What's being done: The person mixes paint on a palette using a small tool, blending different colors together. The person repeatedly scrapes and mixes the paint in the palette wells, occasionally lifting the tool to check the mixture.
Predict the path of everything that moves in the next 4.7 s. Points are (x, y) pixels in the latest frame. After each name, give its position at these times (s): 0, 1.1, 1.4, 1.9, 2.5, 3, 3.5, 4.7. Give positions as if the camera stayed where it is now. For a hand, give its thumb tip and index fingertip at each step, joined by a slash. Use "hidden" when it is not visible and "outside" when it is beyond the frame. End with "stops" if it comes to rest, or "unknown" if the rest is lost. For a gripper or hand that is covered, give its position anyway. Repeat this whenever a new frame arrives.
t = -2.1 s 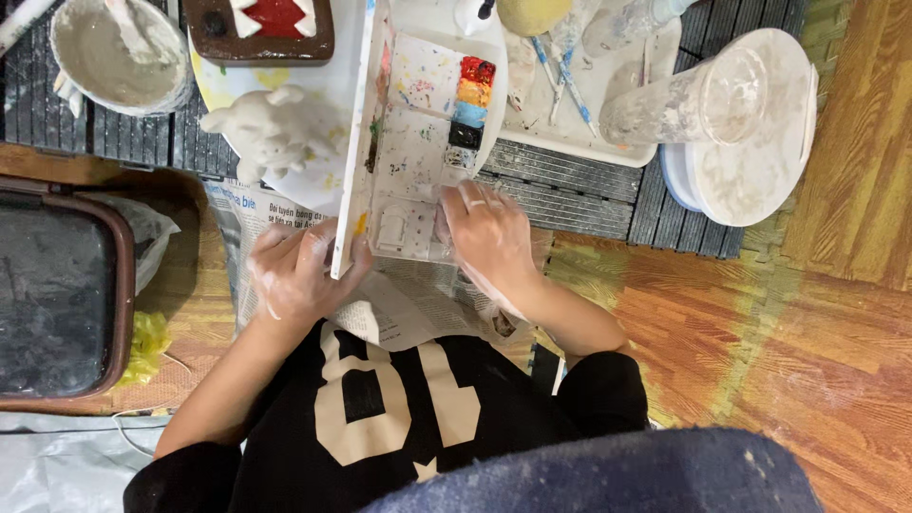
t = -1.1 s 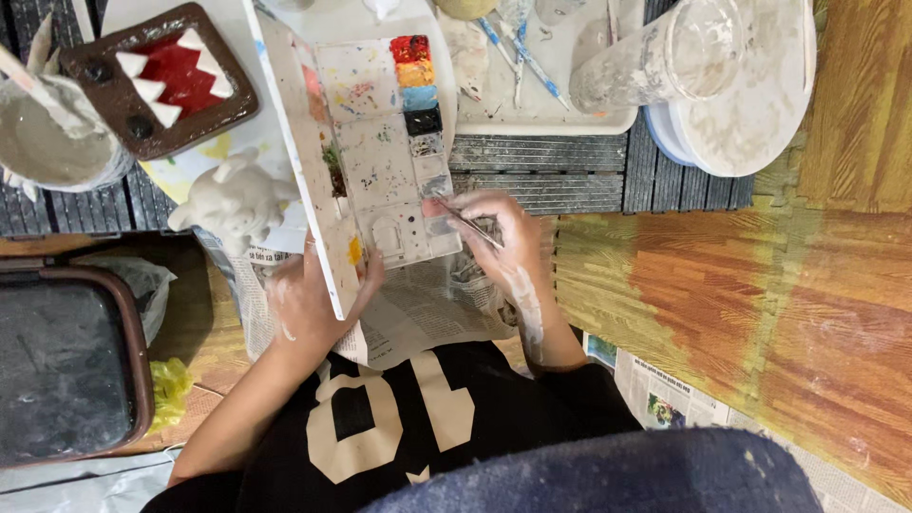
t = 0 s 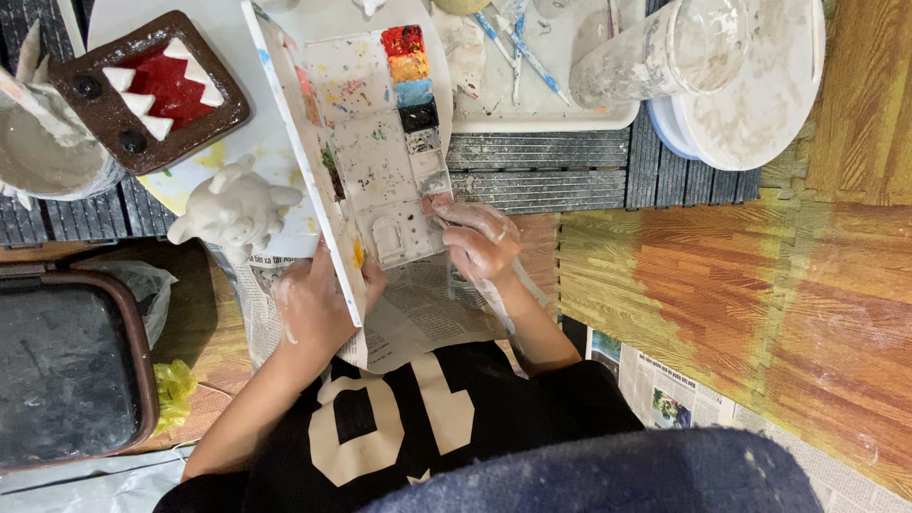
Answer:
thin metal mixing tool: (456, 228) (470, 229) (471, 227) (487, 226) (479, 241) (460, 229) (457, 229) (477, 221)
left hand: (369, 258)/(342, 230) (366, 259)/(340, 241) (363, 260)/(340, 242) (362, 257)/(340, 234) (362, 259)/(343, 238) (364, 258)/(330, 213) (364, 260)/(348, 245) (362, 261)/(344, 247)
right hand: (443, 221)/(449, 236) (447, 213)/(459, 230) (454, 215)/(464, 231) (467, 217)/(478, 231) (452, 228)/(462, 235) (437, 227)/(449, 241) (437, 231)/(452, 250) (458, 223)/(468, 239)

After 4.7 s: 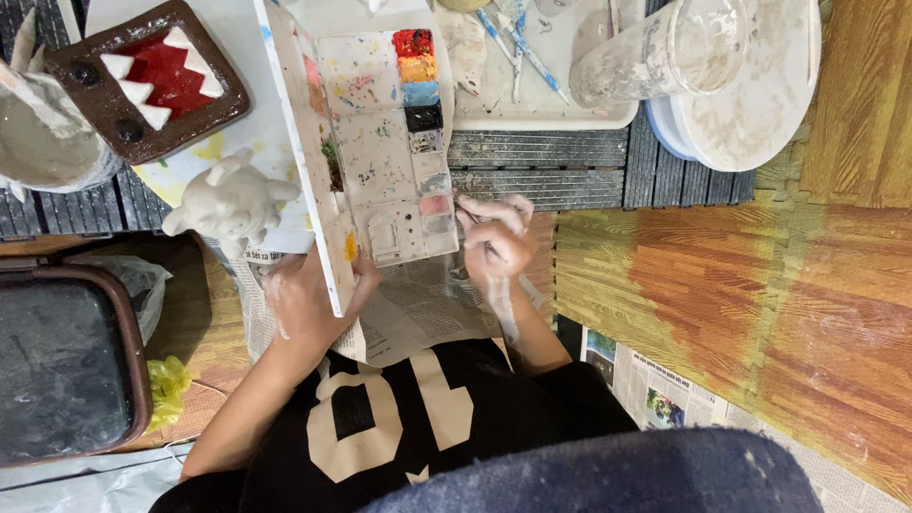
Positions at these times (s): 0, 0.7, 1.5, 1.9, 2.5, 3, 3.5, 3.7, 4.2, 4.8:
white folding paint palette: (359, 152) (352, 155) (334, 145) (325, 149) (324, 154) stops
thin metal mixing tool: (476, 219) (488, 271) (458, 194) (456, 198) (436, 200) (444, 189) (452, 249) (444, 272) (459, 226) (440, 212)
left hand: (361, 259)/(343, 245) (415, 308)/(433, 282) (373, 290)/(379, 270) (385, 287)/(395, 264) (361, 294)/(388, 262) (360, 294)/(381, 269) (388, 300)/(385, 275) (405, 295)/(396, 282) (380, 299)/(388, 279) (380, 292)/(393, 269)
right hand: (457, 222)/(467, 238) (467, 286)/(483, 274) (442, 198)/(456, 182) (447, 199)/(455, 196) (435, 197)/(424, 208) (435, 189)/(437, 198) (451, 234)/(463, 238) (436, 280)/(450, 281) (433, 216)/(446, 212) (428, 212)/(433, 216)

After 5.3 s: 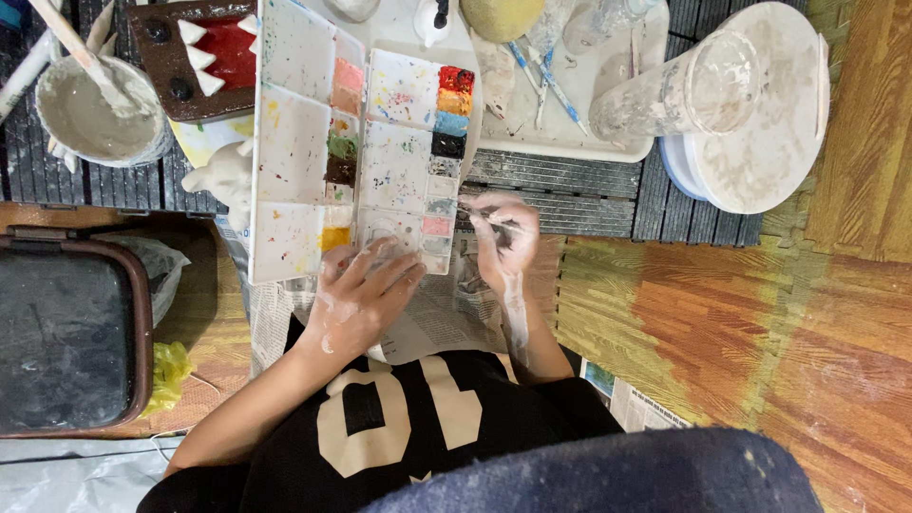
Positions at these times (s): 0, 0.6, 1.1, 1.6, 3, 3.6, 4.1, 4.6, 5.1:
thin metal mixing tool: (486, 221) (465, 223) (495, 220) (480, 270) (464, 236) (489, 234) (469, 244) (466, 237) (479, 242)
left hand: (403, 288)/(415, 269) (406, 287)/(416, 272) (405, 288)/(417, 272) (418, 302)/(434, 284) (404, 287)/(421, 267) stops
right hand: (475, 218)/(494, 216) (450, 224)/(462, 226) (469, 216)/(486, 217) (461, 283)/(475, 278) (453, 250)/(465, 250) (483, 250)/(494, 249) (452, 252)/(463, 253) (456, 245)/(466, 253) (467, 245)/(478, 249)

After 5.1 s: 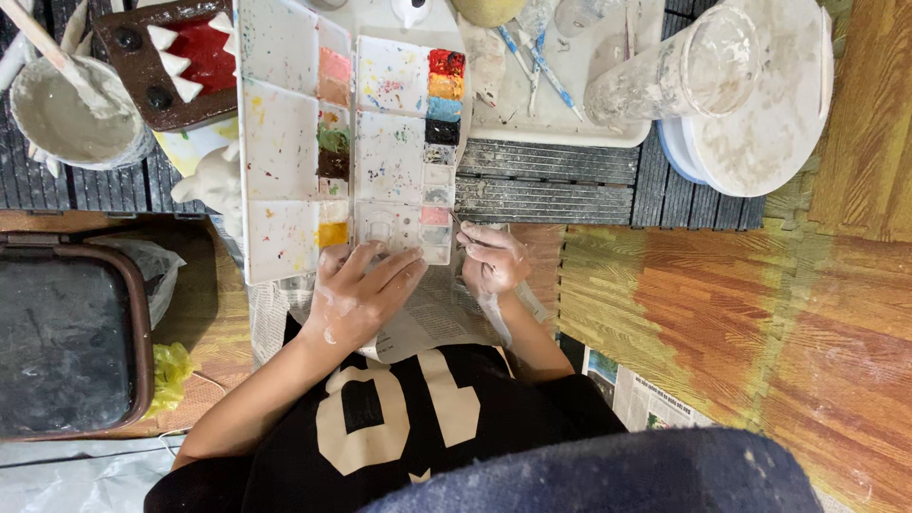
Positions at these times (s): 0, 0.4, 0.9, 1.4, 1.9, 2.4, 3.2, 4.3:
right hand: (461, 241)/(472, 244) (468, 243)/(481, 248) (458, 240)/(470, 245) (466, 233)/(477, 242) (476, 223)/(494, 224) (467, 240)/(487, 238) (461, 222)/(475, 222) (465, 229)/(483, 225)

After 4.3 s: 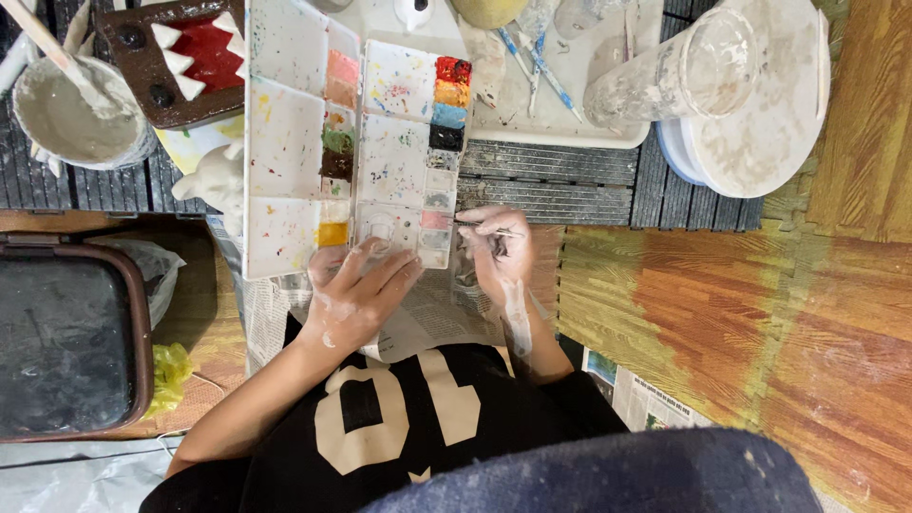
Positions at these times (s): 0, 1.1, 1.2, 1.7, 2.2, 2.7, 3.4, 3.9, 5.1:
thin metal mixing tool: (477, 225) (472, 222) (477, 228) (470, 215) (475, 213) (471, 226) (491, 211) (477, 223) (454, 194)
right hand: (467, 230)/(485, 226) (459, 225)/(473, 219) (456, 231)/(467, 229) (460, 214)/(460, 212) (468, 214)/(479, 207) (450, 228)/(457, 207) (473, 217)/(485, 207) (457, 222)/(458, 214) (452, 198)/(446, 197)

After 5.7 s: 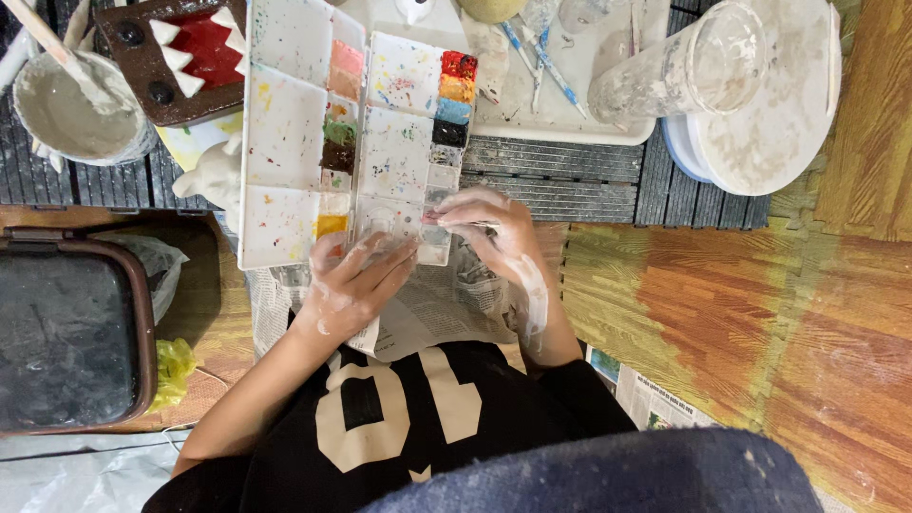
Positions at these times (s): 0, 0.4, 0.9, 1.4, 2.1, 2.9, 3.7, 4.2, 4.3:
thin metal mixing tool: (463, 219) (460, 223) (477, 195) (487, 204) (503, 218) (488, 259) (465, 217) (497, 216) (508, 221)
left hand: (393, 273)/(406, 259) (395, 273)/(406, 260) (394, 275)/(405, 260) (392, 275)/(406, 260) (390, 275)/(407, 259) (430, 291)/(426, 279) (398, 271)/(403, 262) (394, 276)/(406, 262) (415, 282)/(409, 261)
right hand: (448, 231)/(447, 223) (443, 222)/(443, 217) (466, 200)/(466, 197) (475, 209)/(477, 206) (498, 217)/(497, 216) (471, 263)/(473, 262) (451, 214)/(455, 212) (487, 220)/(489, 218) (487, 217)/(490, 215)

